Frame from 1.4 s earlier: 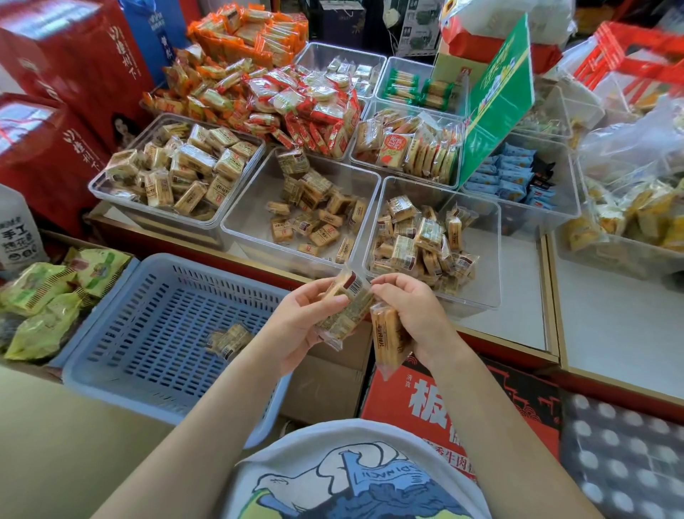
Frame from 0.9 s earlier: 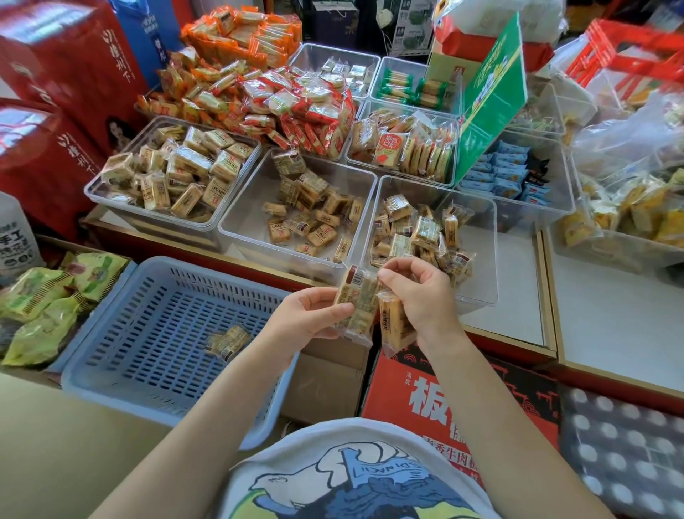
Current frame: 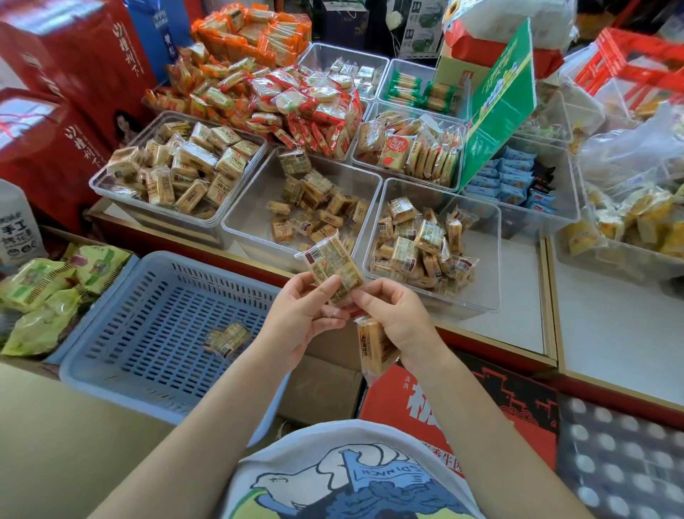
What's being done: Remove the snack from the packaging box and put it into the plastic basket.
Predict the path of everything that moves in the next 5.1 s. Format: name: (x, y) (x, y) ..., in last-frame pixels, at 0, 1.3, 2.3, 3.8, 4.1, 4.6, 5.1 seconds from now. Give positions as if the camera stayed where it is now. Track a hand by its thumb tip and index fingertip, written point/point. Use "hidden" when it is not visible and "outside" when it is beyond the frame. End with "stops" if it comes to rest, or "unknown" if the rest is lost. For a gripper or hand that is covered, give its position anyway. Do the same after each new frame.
clear-wrapped cracker packet: (333, 266) (404, 255) (390, 251) stops
clear-wrapped cracker packet: (373, 347) (429, 272) hidden hidden hidden hidden hidden
clear-wrapped cracker packet: hidden hidden (341, 248) (318, 257) (293, 233) (292, 250) (288, 232)
left hand: (339, 280)/(335, 276) (434, 255)/(409, 252) (416, 249)/(406, 234) (291, 244)/(261, 233) (290, 244)/(263, 234) (284, 243)/(259, 229) (285, 243)/(260, 229)
right hand: (353, 293)/(355, 301) (440, 232)/(430, 244) (416, 239)/(424, 223) (299, 249)/(309, 247) (294, 229)/(301, 225) (281, 250)/(302, 242) (283, 234)/(299, 233)

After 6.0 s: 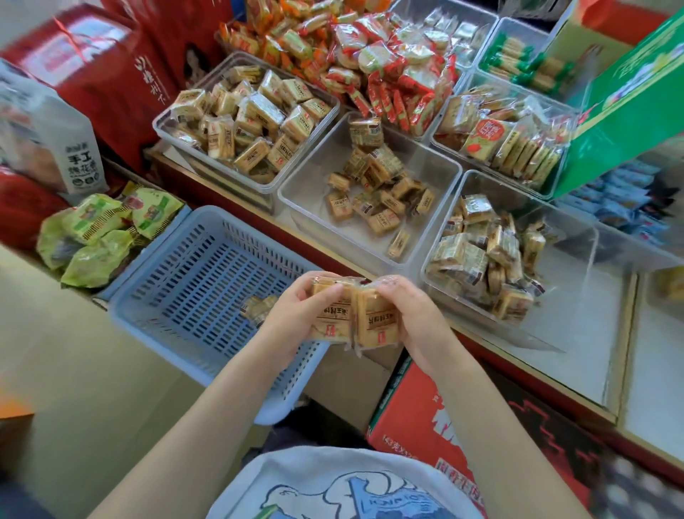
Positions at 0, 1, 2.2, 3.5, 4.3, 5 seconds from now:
clear-wrapped cracker packet: (332, 311) (323, 344) (327, 280) (352, 320) (341, 312) (348, 321)
clear-wrapped cracker packet: (376, 317) (371, 350) (382, 332) (392, 334) (367, 317) (370, 324)
left hand: (341, 287)/(343, 283) (327, 303)/(336, 308) (322, 290)/(326, 262) (360, 300)/(362, 283) (366, 310)/(346, 246) (361, 287)/(372, 290)
right hand: (376, 282)/(362, 290) (353, 305)/(354, 314) (367, 283)/(367, 284) (392, 274)/(386, 285) (386, 282)/(387, 284) (385, 286)/(384, 288)

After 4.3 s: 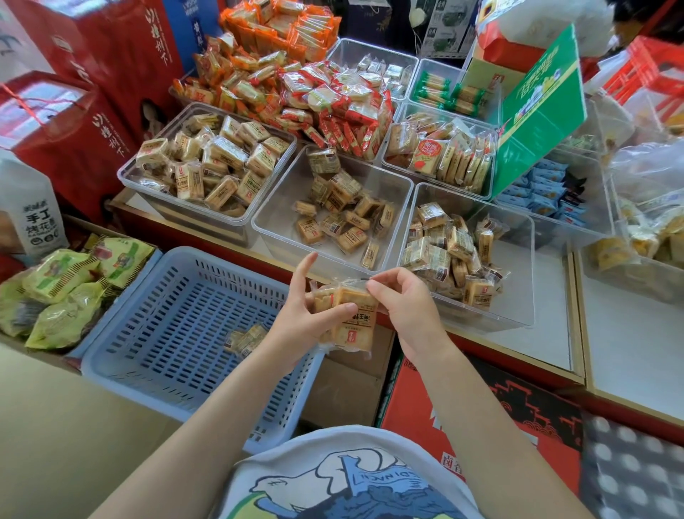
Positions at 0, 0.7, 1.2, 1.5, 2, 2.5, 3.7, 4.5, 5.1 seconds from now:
clear-wrapped cracker packet: (333, 315) (341, 322) (345, 315) (338, 309) (342, 300) (318, 282) (337, 307) (416, 274) (458, 221)
clear-wrapped cracker packet: (355, 321) (359, 326) (365, 322) (332, 285) (353, 276) (380, 264) (380, 299) (445, 270) (470, 218)
left hand: (356, 307)/(327, 256) (347, 290)/(358, 290) (366, 305)/(362, 287) (334, 274)/(335, 276) (327, 272)/(332, 277) (307, 270)/(293, 248) (343, 279)/(328, 299) (454, 249)/(436, 259) (443, 242)/(422, 216)
right hand: (368, 282)/(369, 283) (368, 285)/(368, 286) (372, 277)/(373, 278) (352, 290)/(361, 282) (376, 270)/(374, 277) (409, 253)/(400, 266) (379, 267)/(399, 270) (455, 263)/(462, 243) (483, 216)/(487, 216)

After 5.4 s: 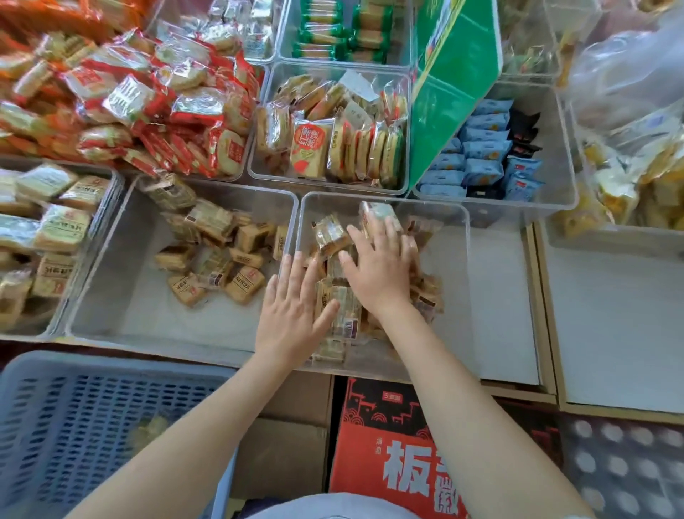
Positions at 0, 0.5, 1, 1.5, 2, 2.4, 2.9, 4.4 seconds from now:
clear-wrapped cracker packet: (169, 192) (169, 192) (169, 192) (184, 234) (165, 211) (151, 236) (138, 375) outside
clear-wrapped cracker packet: hidden hidden hidden (156, 196) (156, 196) (147, 223) (152, 358) (153, 459)
left hand: (334, 298)/(311, 255) (300, 290)/(288, 258) (129, 278)/(95, 257) (121, 277)/(98, 257) (121, 277)/(97, 257) (120, 277)/(95, 257) (120, 365)/(164, 346) (85, 511)/(106, 502)
right hand: (346, 248)/(353, 224) (311, 231)/(327, 219) (196, 235)/(216, 205) (166, 250)/(196, 226) (154, 224)/(158, 204) (133, 257)/(133, 223) (138, 383)/(153, 320) (143, 453)/(146, 451)

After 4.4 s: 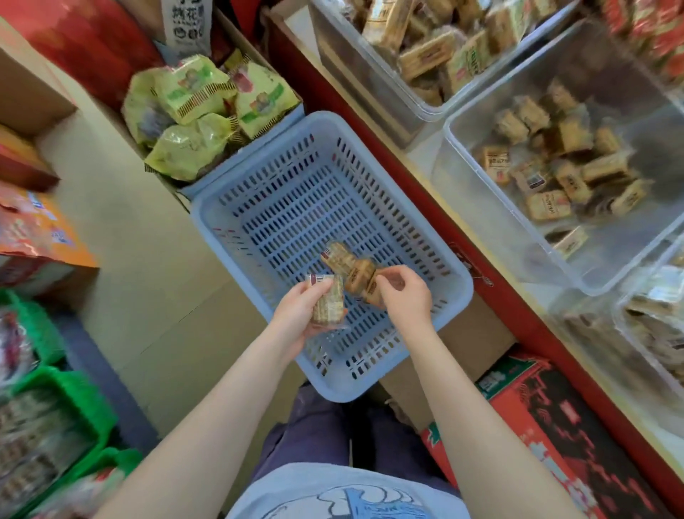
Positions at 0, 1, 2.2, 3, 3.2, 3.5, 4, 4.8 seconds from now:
clear-wrapped cracker packet: (328, 300) (558, 418) (640, 418) outside outside outside outside hidden
clear-wrapped cracker packet: (369, 281) hidden hidden (384, 285) stops
left hand: (333, 278)/(335, 283) (601, 370)/(604, 390) outside outside outside outside/(669, 269) outside outside/(678, 279)
right hand: (381, 272)/(379, 272) (653, 389)/(667, 410) outside outside outside outside outside outside

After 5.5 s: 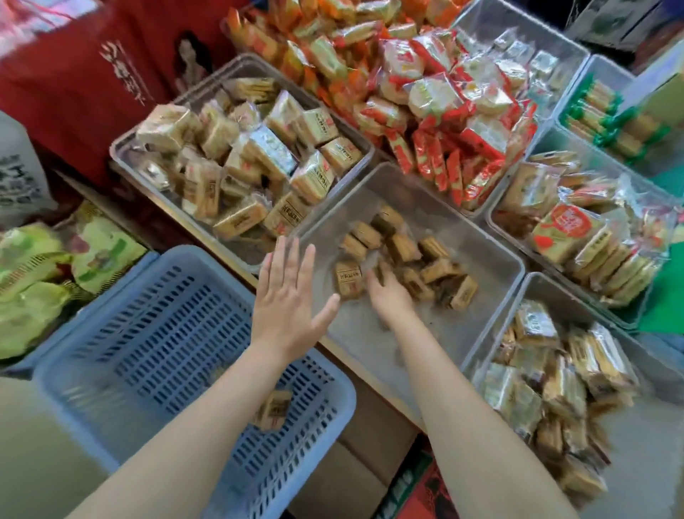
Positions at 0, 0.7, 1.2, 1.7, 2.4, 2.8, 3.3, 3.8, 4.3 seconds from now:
clear-wrapped cracker packet: (376, 272) (344, 276) (317, 287) (369, 298) (422, 510) outside outside outside outside
clear-wrapped cracker packet: (348, 278) hidden hidden (373, 312) (359, 505) outside outside outside outside
left hand: (335, 290)/(305, 245) (343, 321)/(303, 243) (341, 319)/(303, 244) (342, 309)/(305, 245) (364, 510)/(358, 458) outside outside outside outside
right hand: (367, 264)/(380, 258) (344, 281)/(377, 262) (322, 273)/(327, 283) (373, 291)/(385, 291) outside/(431, 490) outside outside outside outside

